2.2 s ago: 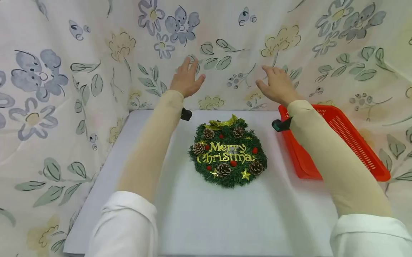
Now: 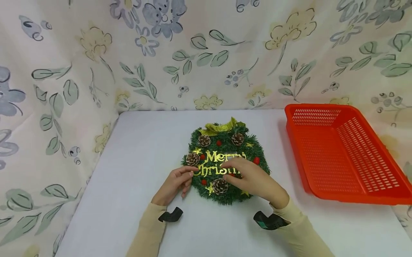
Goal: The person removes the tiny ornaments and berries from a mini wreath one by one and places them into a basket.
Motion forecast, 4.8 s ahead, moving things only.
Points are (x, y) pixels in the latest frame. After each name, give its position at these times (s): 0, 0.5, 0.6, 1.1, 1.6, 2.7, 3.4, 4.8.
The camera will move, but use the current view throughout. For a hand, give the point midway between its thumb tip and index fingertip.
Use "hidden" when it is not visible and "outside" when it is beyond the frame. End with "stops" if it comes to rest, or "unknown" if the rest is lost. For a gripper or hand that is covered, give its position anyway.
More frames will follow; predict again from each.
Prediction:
small frosted pine cone: (220, 186) (220, 185) (220, 186) (220, 186) (221, 186) (222, 187) (221, 186) (220, 177)
left hand: (196, 173) (196, 173) (197, 173) (201, 178) stops
right hand: (222, 174) (216, 186) (216, 187) (216, 188) (217, 189) (218, 188) (218, 187) (217, 178)

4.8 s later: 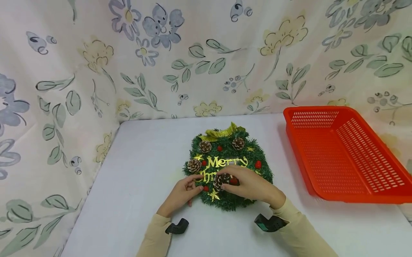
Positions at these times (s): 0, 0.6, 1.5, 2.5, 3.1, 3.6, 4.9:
small frosted pine cone: (221, 181) (225, 176) (236, 169) (246, 157) (251, 152) (256, 146) (270, 126)
right hand: (218, 182) (224, 177) (237, 170) (247, 159) (251, 154) (257, 148) (270, 125)

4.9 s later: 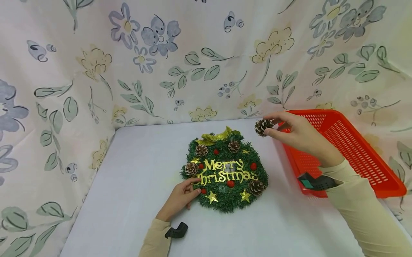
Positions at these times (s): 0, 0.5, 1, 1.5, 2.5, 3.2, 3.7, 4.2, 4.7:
small frosted pine cone: (264, 127) (271, 121) (280, 116) (289, 109) (299, 103) (304, 102) (307, 103) (308, 106) (309, 111)
right hand: (264, 126) (271, 119) (279, 113) (290, 106) (301, 99) (307, 97) (309, 99) (310, 103) (310, 107)

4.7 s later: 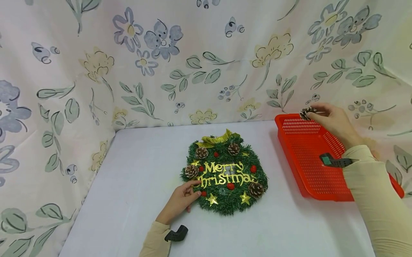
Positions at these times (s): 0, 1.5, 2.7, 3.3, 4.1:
small frosted pine cone: (308, 114) (305, 125) (299, 135) (298, 139) (296, 144)
right hand: (309, 111) (308, 121) (300, 133) (299, 137) (297, 143)

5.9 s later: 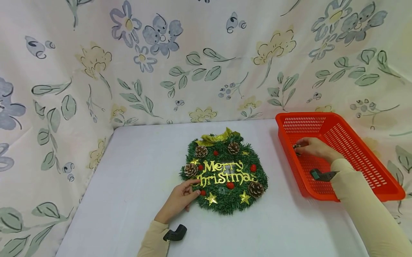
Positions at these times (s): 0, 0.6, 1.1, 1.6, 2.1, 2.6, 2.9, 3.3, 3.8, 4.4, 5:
right hand: (295, 148) (299, 137) (303, 120) (291, 109) (264, 107) (243, 107) (225, 112) (212, 115) (198, 124) (191, 134) (186, 142)

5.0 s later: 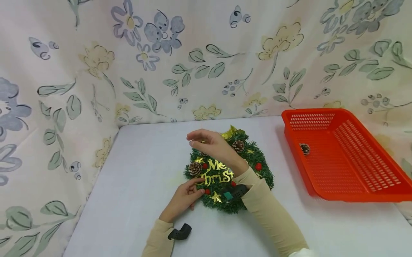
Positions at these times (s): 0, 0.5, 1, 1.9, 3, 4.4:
right hand: (189, 141) (187, 146) (186, 151) (189, 159) (188, 165) (190, 168)

